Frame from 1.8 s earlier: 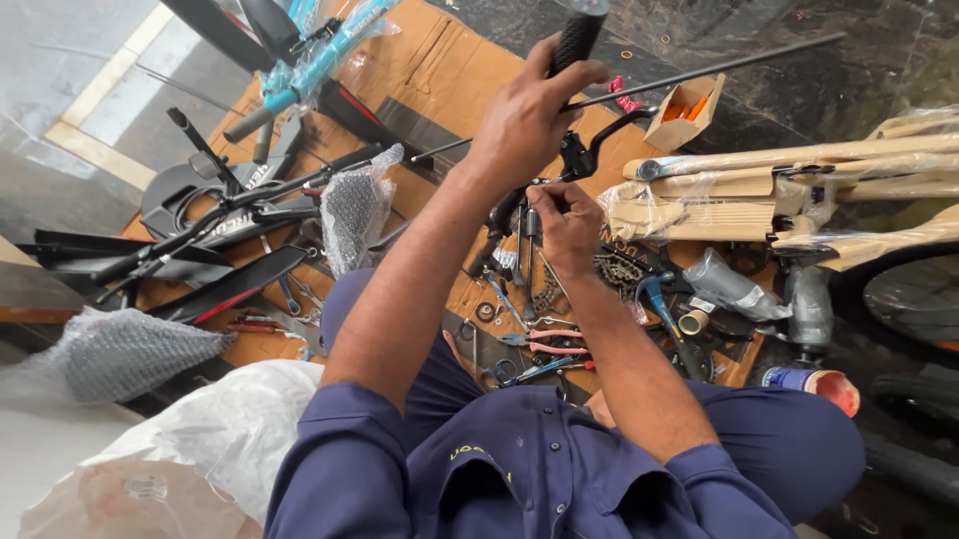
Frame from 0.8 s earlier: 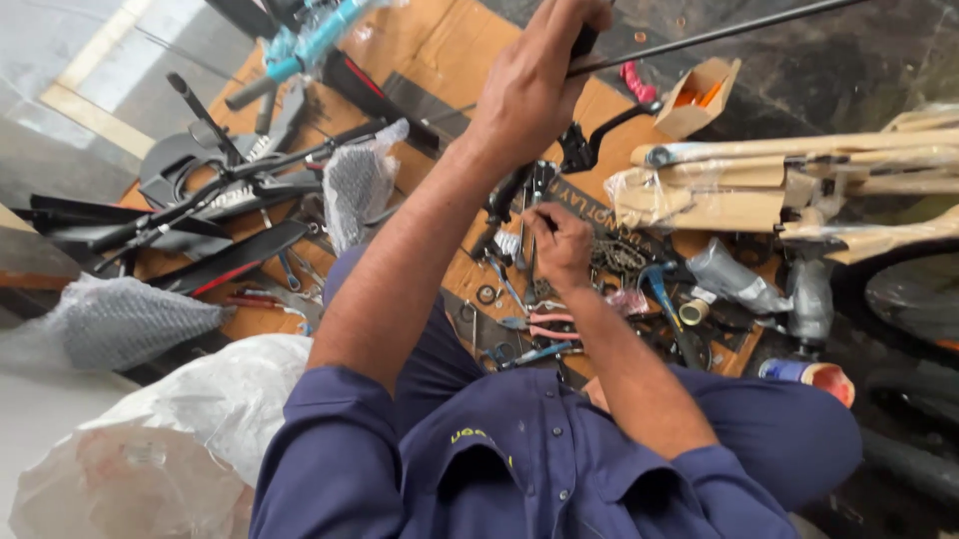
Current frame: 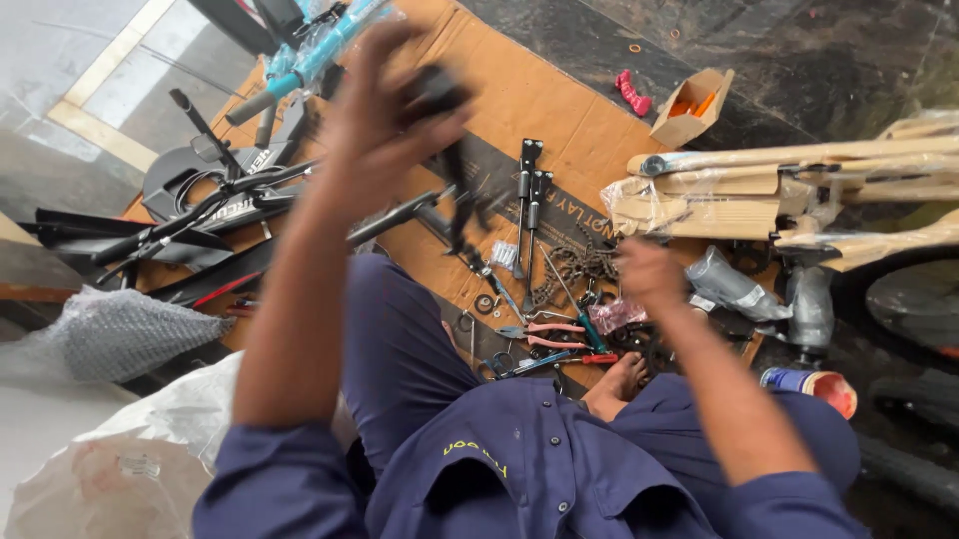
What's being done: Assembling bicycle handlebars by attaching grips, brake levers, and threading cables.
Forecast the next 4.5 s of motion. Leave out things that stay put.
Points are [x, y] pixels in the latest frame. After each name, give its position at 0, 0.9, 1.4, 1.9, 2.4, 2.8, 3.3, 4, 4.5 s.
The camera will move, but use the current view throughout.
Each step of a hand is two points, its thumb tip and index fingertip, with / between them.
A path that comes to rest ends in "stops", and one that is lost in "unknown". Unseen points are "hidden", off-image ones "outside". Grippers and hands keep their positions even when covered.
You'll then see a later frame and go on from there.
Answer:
black handlebar with grips and brake levers: [454, 172] [423, 319] [428, 307] stops
black cable housing: hidden [237, 411] [431, 270] [520, 205] [545, 212] [493, 102] [463, 118] [493, 200] [484, 197]
silver inner brake wire: hidden [431, 349] [577, 274] [652, 364] [669, 391] [654, 402] [641, 392] [671, 411] [675, 419]
left hand: [458, 129]/[420, 48] [352, 434]/[356, 366] [375, 132]/[366, 138] [524, 212]/[529, 205] [551, 224]/[559, 214] [480, 61]/[483, 54] [433, 72]/[435, 66] [538, 230]/[556, 214] [546, 232]/[563, 218]
right hand: [614, 255]/[616, 249] [456, 328]/[459, 319] [752, 210]/[746, 204] [695, 246]/[654, 225] [701, 257]/[702, 237] [710, 262]/[703, 252] [658, 251]/[652, 240] [701, 269]/[696, 254] [691, 287]/[681, 266]

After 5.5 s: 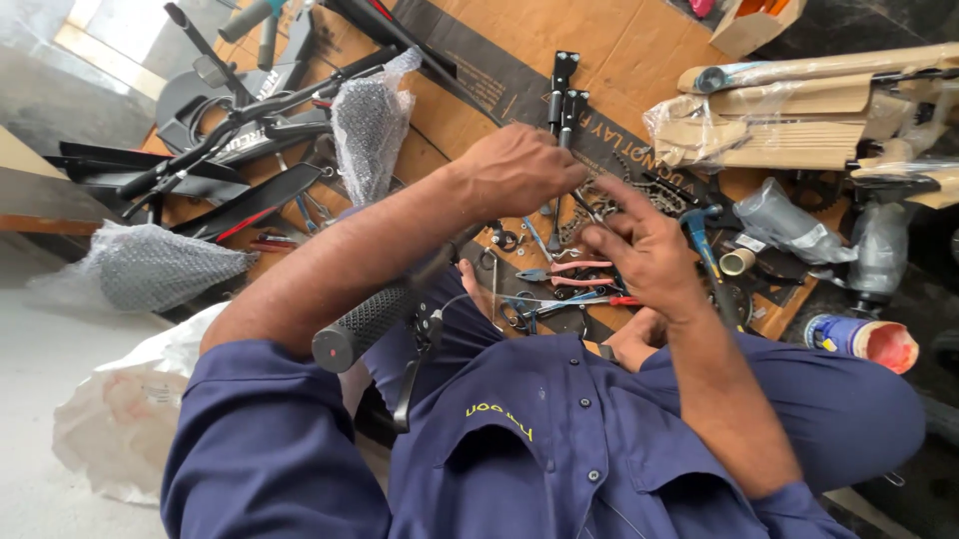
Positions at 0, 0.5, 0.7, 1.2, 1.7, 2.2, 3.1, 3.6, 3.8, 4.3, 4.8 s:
black cable housing: [487, 117] [495, 89] [564, 69] [719, 79] [610, 149] [500, 224] [548, 169] [543, 182] [487, 204] [466, 221] [458, 227]
silver inner brake wire: [562, 299] [541, 316] [564, 358] [579, 203] [499, 249] [463, 194] [406, 188] [369, 184] [371, 188] hidden hidden
left hand: [551, 178]/[552, 172] [564, 219]/[576, 208] [571, 259]/[573, 252] [557, 236]/[571, 215] [521, 230]/[520, 219] [464, 180]/[461, 151] [563, 163]/[571, 158] [520, 175]/[485, 197] [490, 236]/[471, 226] [448, 220]/[455, 203] [460, 201]/[458, 167]
right hand: [597, 236]/[594, 196] [618, 180]/[590, 165] [572, 161]/[544, 160] [765, 27]/[754, 42] [619, 120]/[621, 125] [480, 227]/[487, 230] [527, 214]/[526, 209] [605, 154]/[595, 148] [501, 217]/[488, 206] [469, 257]/[452, 224] [460, 223]/[463, 211]

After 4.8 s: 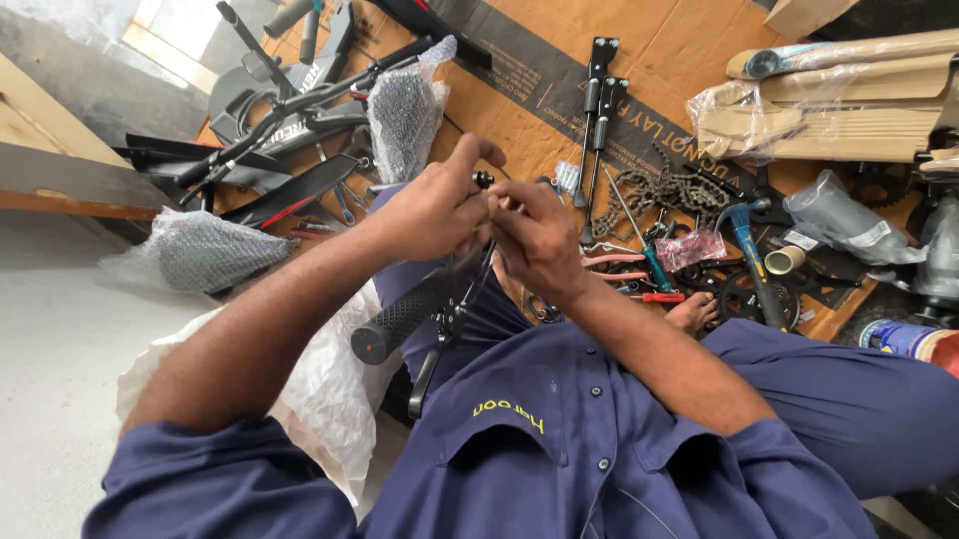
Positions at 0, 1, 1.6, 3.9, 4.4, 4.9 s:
black handlebar with grips and brake levers: [472, 262] [472, 262] [472, 262] hidden [545, 182] [493, 236]
black cable housing: [489, 225] [514, 247] [512, 218] hidden hidden hidden
left hand: [491, 199]/[491, 165] [487, 222]/[490, 214] [497, 203]/[488, 188] [404, 200]/[411, 161] [308, 147]/[329, 106] [380, 232]/[366, 232]
right hand: [491, 221]/[494, 209] [518, 219]/[503, 227] [510, 200]/[495, 202] unknown

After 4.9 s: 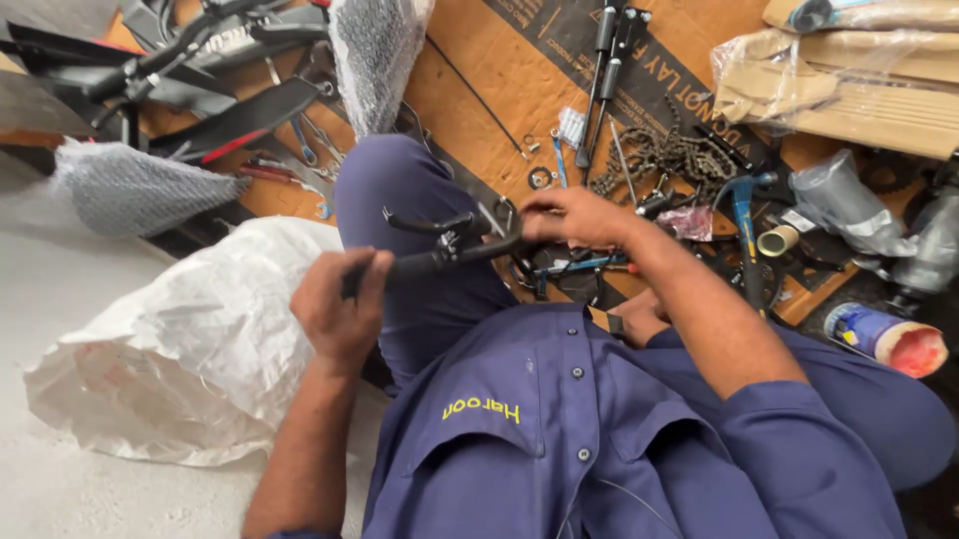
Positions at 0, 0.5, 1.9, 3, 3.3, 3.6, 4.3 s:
black handlebar with grips and brake levers: [509, 243] [578, 249] stops
black cable housing: [468, 87] [468, 87] [468, 87] [499, 86] [571, 151] [487, 103] [484, 113]
silver inner brake wire: hidden hidden hidden [795, 207] [798, 265] [712, 187] [748, 212]
left hand: [383, 251]/[368, 252] [326, 268]/[359, 261] [415, 281]/[396, 251] [579, 136]/[577, 144] [685, 182]/[664, 172] [637, 163]/[614, 160] [627, 167]/[609, 160]
right hand: [535, 231]/[526, 211] [523, 180]/[522, 176] [550, 144]/[552, 143] outside [752, 260]/[762, 200] outside/[926, 275] [895, 258]/[848, 225]

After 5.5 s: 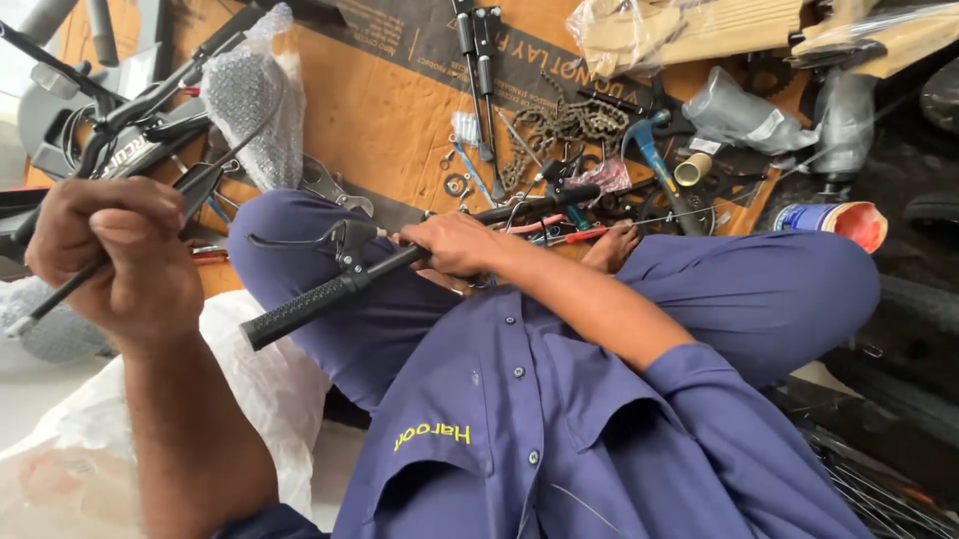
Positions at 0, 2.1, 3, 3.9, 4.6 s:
black handlebar with grips and brake levers: [457, 237] [287, 100] [251, 151] [227, 157] [227, 143]
black cable housing: [165, 210] [267, 65] [383, 139] [365, 146] [354, 113]
silver inner brake wire: [659, 219] hidden [661, 280] [579, 230] [596, 207]
left hand: [110, 218]/[155, 222] [239, 36]/outside [283, 132]/[226, 95] [254, 143]/[201, 97] [270, 110]/[194, 74]
right hand: [411, 265]/[404, 244] [715, 18]/outside [410, 209]/[397, 203] [402, 137]/[375, 139] [398, 149]/[383, 150]

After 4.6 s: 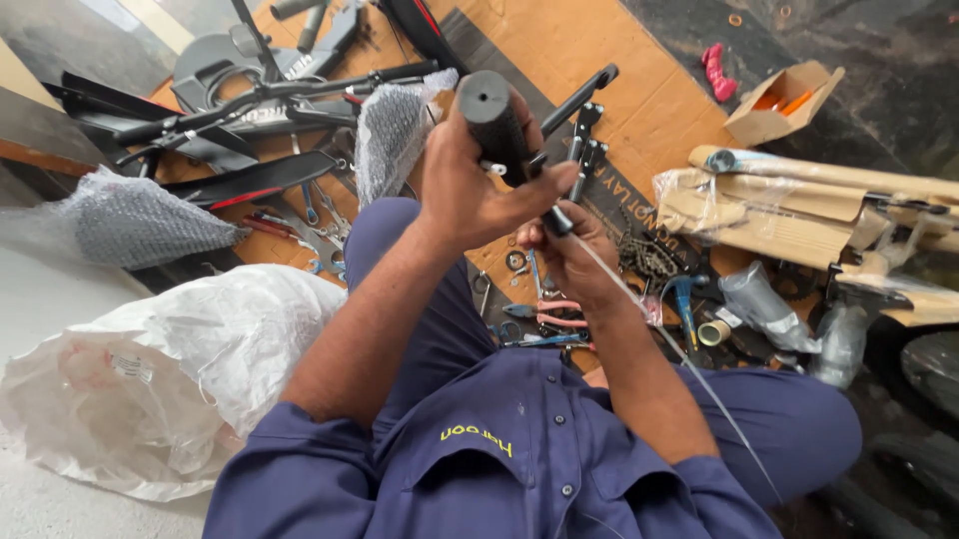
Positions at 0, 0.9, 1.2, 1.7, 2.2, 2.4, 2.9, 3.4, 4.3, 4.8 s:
black handlebar with grips and brake levers: [527, 177] [547, 152] [546, 165] [553, 165] [545, 171] [544, 171] [540, 164] [546, 158] [470, 207] [492, 299]
black cable housing: [491, 168] [523, 100] [531, 100] [530, 102] [523, 95] [518, 97] [515, 102] [524, 90] [394, 176] [487, 217]
silver inner brake wire: [667, 337] [651, 274] [658, 308] [733, 276] [636, 293] [588, 302] [580, 276] [591, 258] [604, 237] [656, 413]
left hand: [560, 167]/[525, 120] [570, 96]/[534, 62] [565, 99]/[532, 60] [569, 103]/[535, 71] [562, 95]/[531, 62] [561, 95]/[528, 64] [558, 98]/[525, 68] [561, 83]/[522, 55] [415, 213]/[441, 174] [603, 248]/[616, 194]
right hand: [555, 221]/[542, 215] [541, 198]/[551, 186] [530, 222]/[553, 205] [533, 201]/[545, 194] [520, 243]/[567, 207] [572, 211]/[634, 156] [580, 170]/[582, 151] [560, 187]/[593, 158] [687, 278]/[686, 271] [759, 240]/[680, 226]

